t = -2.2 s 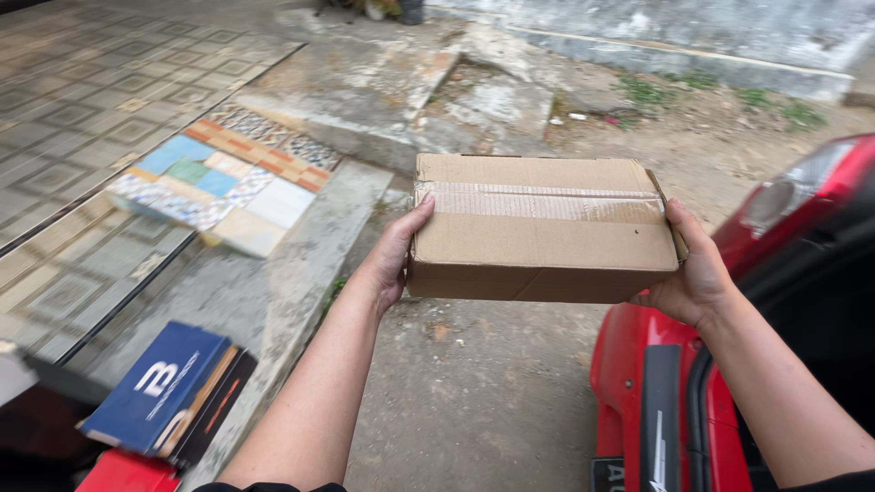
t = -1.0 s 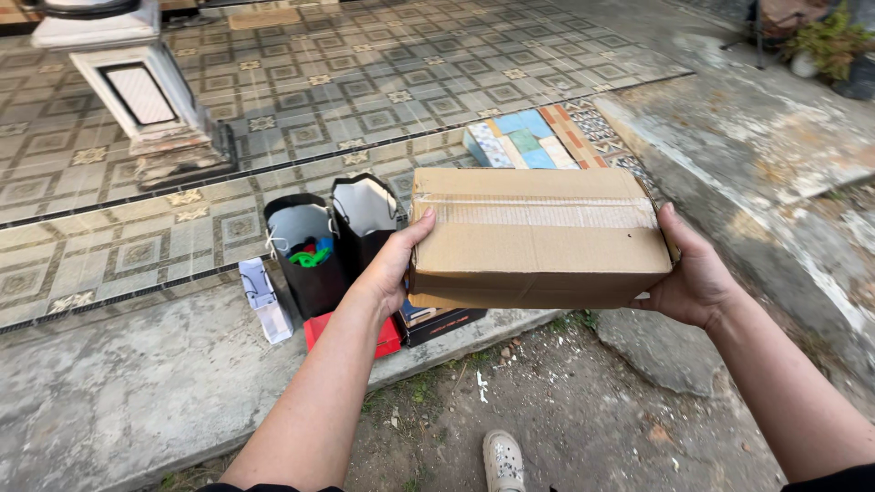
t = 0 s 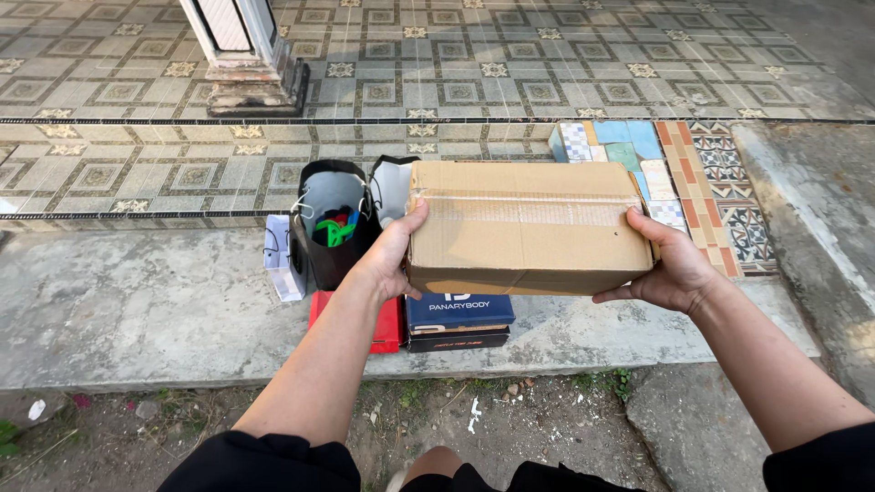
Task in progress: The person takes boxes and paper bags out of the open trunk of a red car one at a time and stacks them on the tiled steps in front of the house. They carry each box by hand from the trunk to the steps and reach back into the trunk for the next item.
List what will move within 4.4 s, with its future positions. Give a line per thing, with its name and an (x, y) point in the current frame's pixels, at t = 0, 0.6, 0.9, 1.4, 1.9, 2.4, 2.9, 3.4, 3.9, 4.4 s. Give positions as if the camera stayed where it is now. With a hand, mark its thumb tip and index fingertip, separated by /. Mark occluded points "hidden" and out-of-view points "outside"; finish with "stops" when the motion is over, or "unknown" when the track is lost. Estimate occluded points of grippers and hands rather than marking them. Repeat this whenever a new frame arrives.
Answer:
taped brown cardboard box: (526, 227) (493, 200) (463, 191) (443, 188) (433, 187) (427, 187) (422, 197) stops
left hand: (423, 200)/(429, 222) (408, 188)/(423, 211) (396, 191)/(412, 211) (390, 201)/(396, 210) (392, 213)/(393, 210) (395, 209)/(394, 210) (394, 209)/(387, 221) (394, 164)/(388, 172) (428, 138)/(424, 141) (515, 158)/(512, 163)
right hand: (631, 206)/(604, 219) (588, 193)/(568, 207) (549, 187)/(534, 201) (513, 187)/(503, 204) (488, 184)/(486, 200) (481, 188)/(479, 200) (484, 193)/(482, 208) (529, 154)/(513, 171) (596, 132)/(571, 147) (707, 191)/(676, 200)

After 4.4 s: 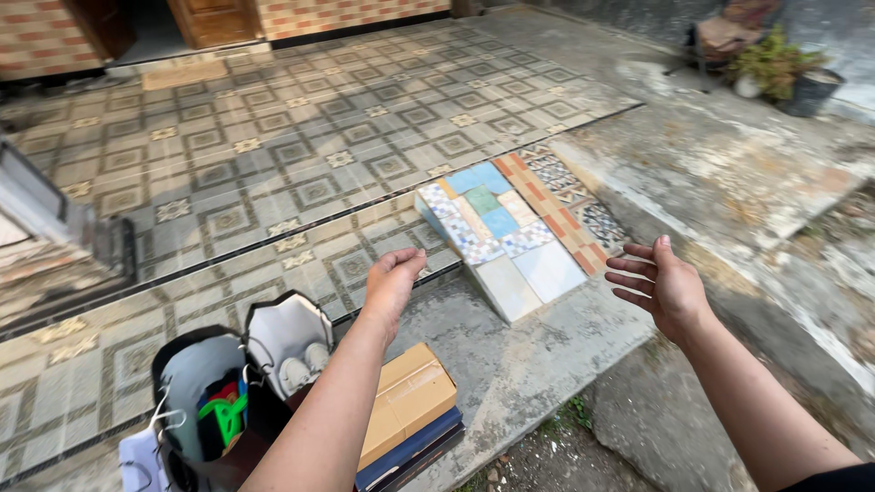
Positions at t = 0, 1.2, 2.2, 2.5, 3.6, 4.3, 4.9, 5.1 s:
left hand: (423, 254)/(418, 254) (785, 331)/(774, 329) unknown
right hand: (665, 236)/(626, 247) outside unknown

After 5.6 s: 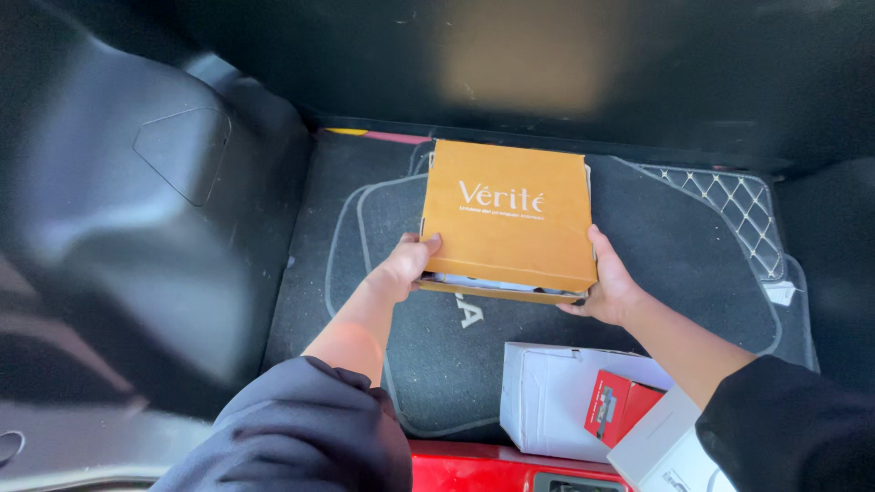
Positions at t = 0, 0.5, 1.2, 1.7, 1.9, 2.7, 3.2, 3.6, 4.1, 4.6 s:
orange Vérité shoebox: (507, 220) (510, 218) (584, 186) (666, 222) (663, 282) hidden hidden hidden hidden hidden
left hand: (438, 235)/(427, 238) (436, 234)/(417, 238) (425, 208)/(403, 228) unknown
right hand: (593, 224)/(560, 243) (595, 230)/(572, 239) (818, 234)/(709, 234) outside unknown

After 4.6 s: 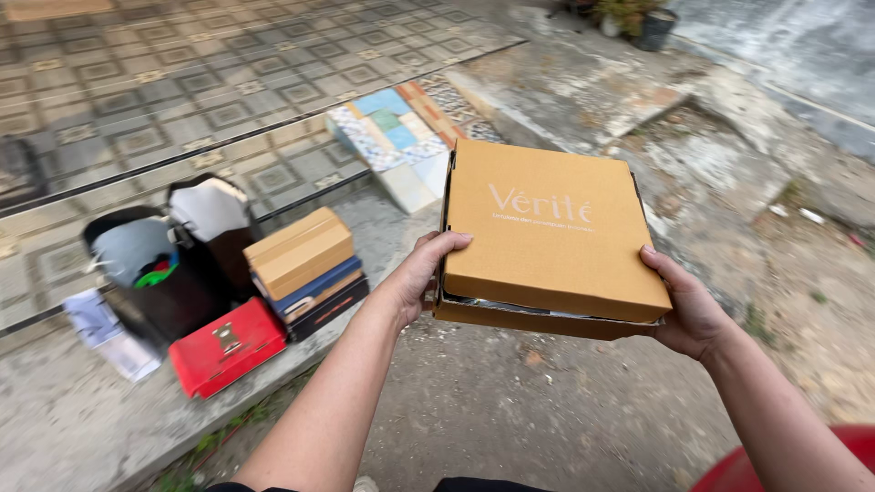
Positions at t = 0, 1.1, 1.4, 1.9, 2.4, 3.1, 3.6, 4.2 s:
orange Vérité shoebox: (548, 236) (232, 264) (149, 199) (49, 150) (29, 175) (73, 251) (95, 265) (109, 272)
left hand: (466, 239)/(453, 235) (166, 303)/(147, 286) (104, 249)/(78, 255) (23, 210)/(0, 225) (10, 233)/outside (65, 306)/(51, 313) (89, 315)/(78, 316) (111, 317)/(106, 306)
right hand: (650, 250)/(619, 259) (362, 232)/(357, 255) (286, 172)/(285, 195) (170, 132)/(176, 154) (146, 166)/(155, 185) (140, 233)/(152, 246) (146, 245)/(159, 255) (156, 257)/(166, 265)

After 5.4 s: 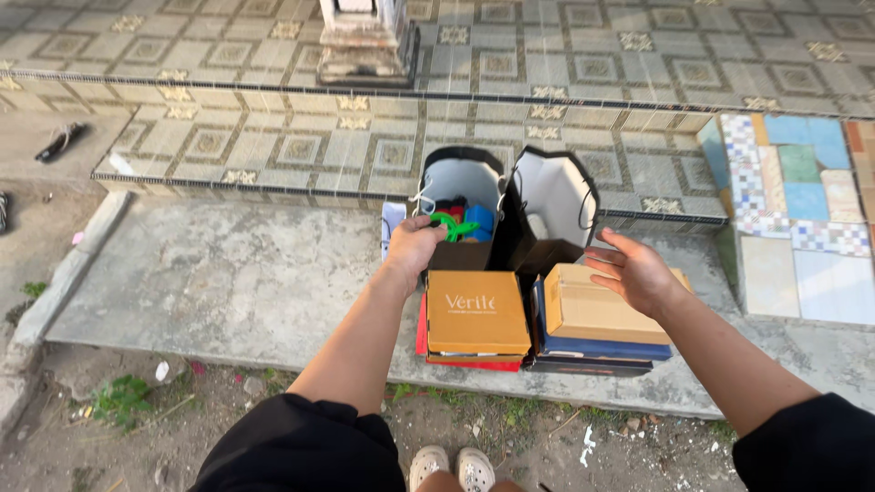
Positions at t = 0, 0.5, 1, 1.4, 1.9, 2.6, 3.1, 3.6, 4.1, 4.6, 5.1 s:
left hand: (447, 227)/(432, 219) (519, 206)/(504, 187) (676, 183)/(670, 166) (814, 195)/(812, 184) outside unknown
right hand: (609, 234)/(597, 236) (752, 253)/(722, 252) outside outside outside unknown

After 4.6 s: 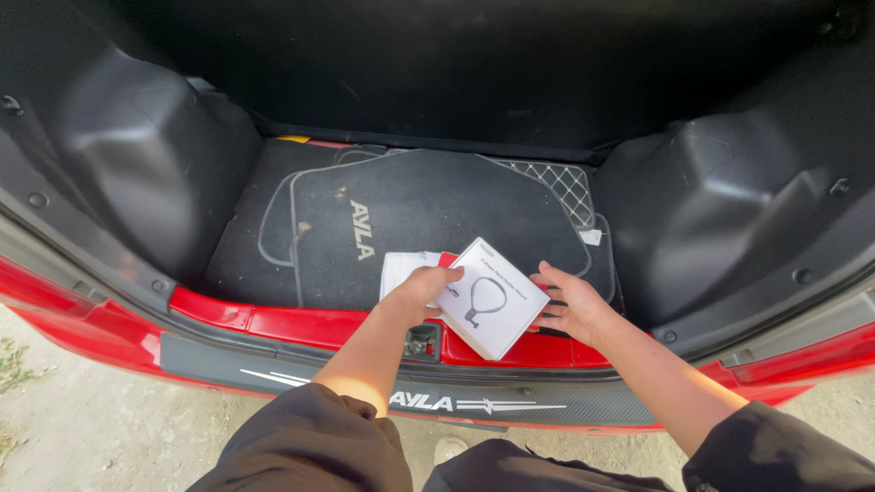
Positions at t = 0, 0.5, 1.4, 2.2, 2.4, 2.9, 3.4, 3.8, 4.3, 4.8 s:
white neck mount box: (487, 298) (489, 266) (194, 291) outside hidden hidden hidden hidden hidden hidden
left hand: (460, 271)/(457, 278) (436, 250)/(431, 241) (30, 369)/(90, 342) unknown
right hand: (543, 262)/(531, 281) (553, 219)/(536, 241) (245, 238)/(239, 258) outside unknown

